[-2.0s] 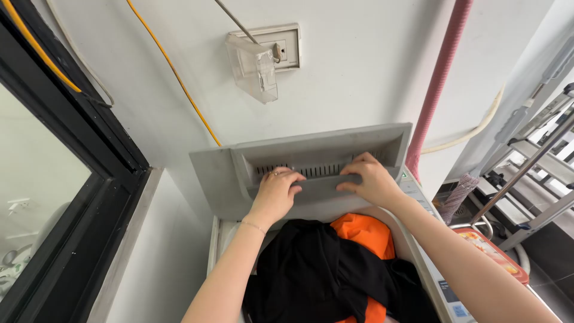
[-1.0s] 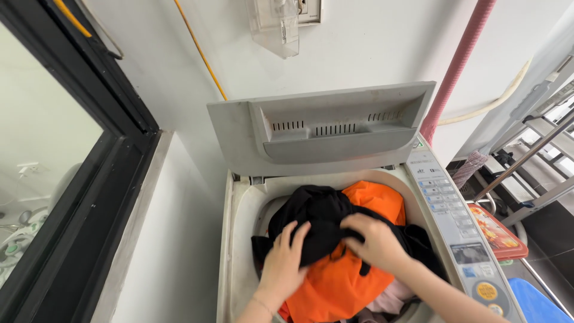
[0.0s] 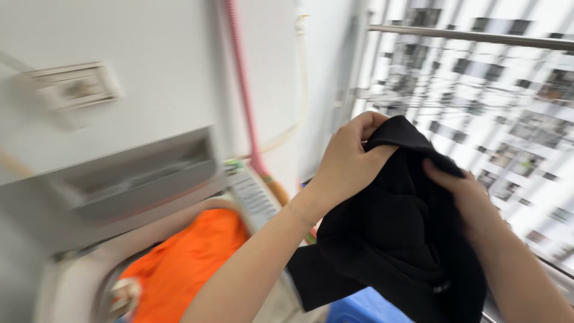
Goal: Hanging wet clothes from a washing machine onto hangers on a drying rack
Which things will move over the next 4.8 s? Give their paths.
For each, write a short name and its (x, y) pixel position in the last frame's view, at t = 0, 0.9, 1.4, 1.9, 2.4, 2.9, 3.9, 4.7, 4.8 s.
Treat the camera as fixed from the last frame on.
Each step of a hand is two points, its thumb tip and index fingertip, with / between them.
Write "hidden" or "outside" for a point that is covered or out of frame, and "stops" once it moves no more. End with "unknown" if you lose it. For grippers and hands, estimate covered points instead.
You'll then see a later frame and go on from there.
black trousers: (404, 229) outside (529, 250) (460, 221) (474, 232) (502, 210) (544, 213) (543, 208) (539, 206)
left hand: (395, 140)/(399, 135) (557, 200)/(536, 204) (454, 175)/(449, 179) (398, 176)/(401, 170) (448, 146)/(449, 144) (414, 150)/(407, 147) (531, 178)/(552, 176) (537, 177)/(559, 177) (540, 176)/(558, 176)
right hand: (425, 163)/(421, 164) outside outside outside/(550, 174) (523, 211)/(516, 184) outside outside outside outside

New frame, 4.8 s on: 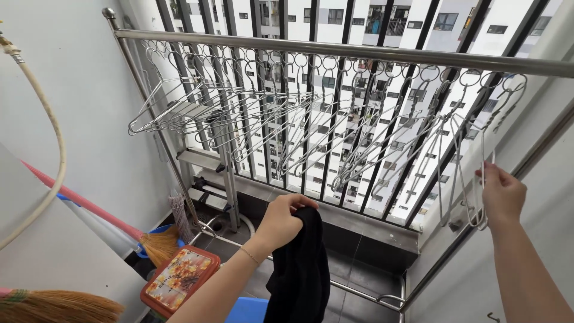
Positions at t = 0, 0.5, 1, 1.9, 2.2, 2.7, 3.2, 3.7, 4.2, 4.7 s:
black trousers: (299, 269) (288, 282) (260, 314) outside (181, 303) (138, 293) outside outside outside outside
metal wire hanger: (486, 157) (502, 160) (502, 250) (294, 278) (289, 251) (250, 236) (172, 261) (196, 247) (359, 251) (518, 299)
left hand: (302, 217)/(318, 212) (288, 226)/(307, 215) (265, 239)/(274, 229) (197, 224)/(197, 214) (202, 206)/(193, 194) (168, 222)/(136, 221) (41, 261)/outside (49, 263)/(63, 262) (215, 245)/(228, 228) (368, 294)/(363, 262)
right hand: (489, 163)/(477, 170) (499, 174)/(496, 171) (509, 269)/(515, 250) (332, 308)/outside (306, 281)/(278, 309) (321, 229)/(277, 282) (268, 289)/(262, 274) (287, 261)/(287, 244) (467, 296)/(470, 289) outside

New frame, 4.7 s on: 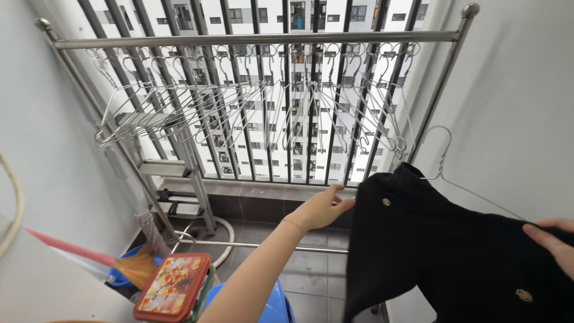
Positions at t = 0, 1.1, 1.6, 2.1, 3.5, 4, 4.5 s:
black trousers: (448, 256) (426, 133) (419, 131) (417, 131) hidden hidden hidden
metal wire hanger: (444, 193) (440, 80) (437, 81) hidden hidden hidden hidden
left hand: (353, 200)/(344, 189) (406, 87)/(402, 75) (381, 98)/(377, 88) (269, 132)/(266, 121) unknown
right hand: (524, 224)/(529, 226) (465, 99)/(465, 104) (447, 110)/(460, 89) (336, 110)/(332, 101) outside outside unknown

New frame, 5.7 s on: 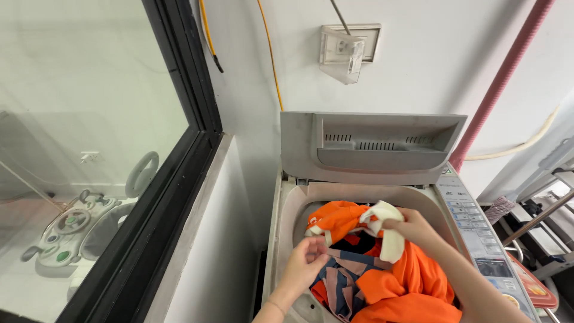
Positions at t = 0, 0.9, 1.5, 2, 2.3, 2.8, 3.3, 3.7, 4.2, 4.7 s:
orange polo shirt with white collar: (395, 269) (408, 272) (432, 293) (495, 265) outside hidden hidden outside outside outside
left hand: (327, 255)/(326, 242) (370, 197)/(369, 212) (451, 275)/(450, 259) (511, 188)/(498, 195) outside outside outside outside outside outside
right hand: (383, 224)/(383, 219) (514, 240)/(509, 241) (477, 226)/(458, 231) (513, 294)/(491, 282) outside unknown

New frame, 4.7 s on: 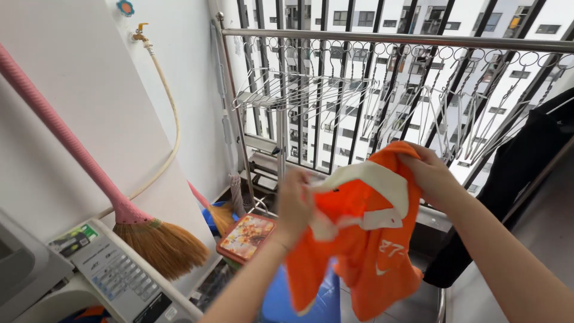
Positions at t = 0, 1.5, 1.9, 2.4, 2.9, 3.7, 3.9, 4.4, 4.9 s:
orange polo shirt with white collar: (359, 233) (397, 186) (402, 187) (384, 208) (347, 210) (345, 207) (339, 198) (308, 223) (283, 240)
metal wire hanger: hidden (515, 125) (515, 123) (535, 176) (451, 224) (401, 193) (408, 172) (365, 157) (335, 175)
left hand: (303, 182)/(308, 181) (398, 133)/(403, 129) (393, 135)/(396, 132) (387, 150)/(385, 149) (338, 166)/(342, 164) (346, 161)/(331, 162) (339, 152)/(329, 153) (303, 164)/(298, 170) (275, 183)/(272, 181)
right hand: (395, 153)/(391, 146) (507, 125)/(509, 143) (506, 136)/(512, 130) (528, 203)/(541, 186) (489, 259)/(465, 259) (444, 208)/(410, 211) (454, 196)/(419, 212) (352, 205)/(359, 195) (317, 222)/(314, 216)

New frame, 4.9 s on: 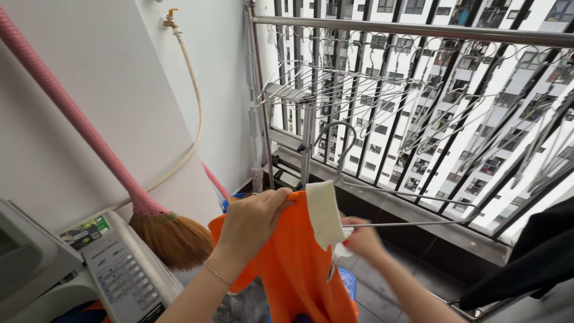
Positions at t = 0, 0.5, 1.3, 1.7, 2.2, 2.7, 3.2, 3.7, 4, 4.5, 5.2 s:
orange polo shirt with white collar: (296, 260) (306, 256) (407, 283) (506, 315) outside outside outside outside (562, 224) (562, 224) hidden
metal wire hanger: (363, 202) (323, 197) (483, 222) outside outside outside outside outside outside hidden hidden
left hand: (290, 201)/(288, 198) (267, 198)/(270, 191) (340, 168)/(339, 170) (436, 240)/(443, 226) (557, 234)/(565, 235) outside outside outside (504, 154)/(518, 139) (344, 176)/(350, 159) (159, 294)/(174, 279)
right hand: (337, 239)/(335, 231) (383, 219)/(397, 235) (555, 254)/(551, 255) outside outside outside outside outside outside (422, 165)/(421, 153) (238, 227)/(229, 226)

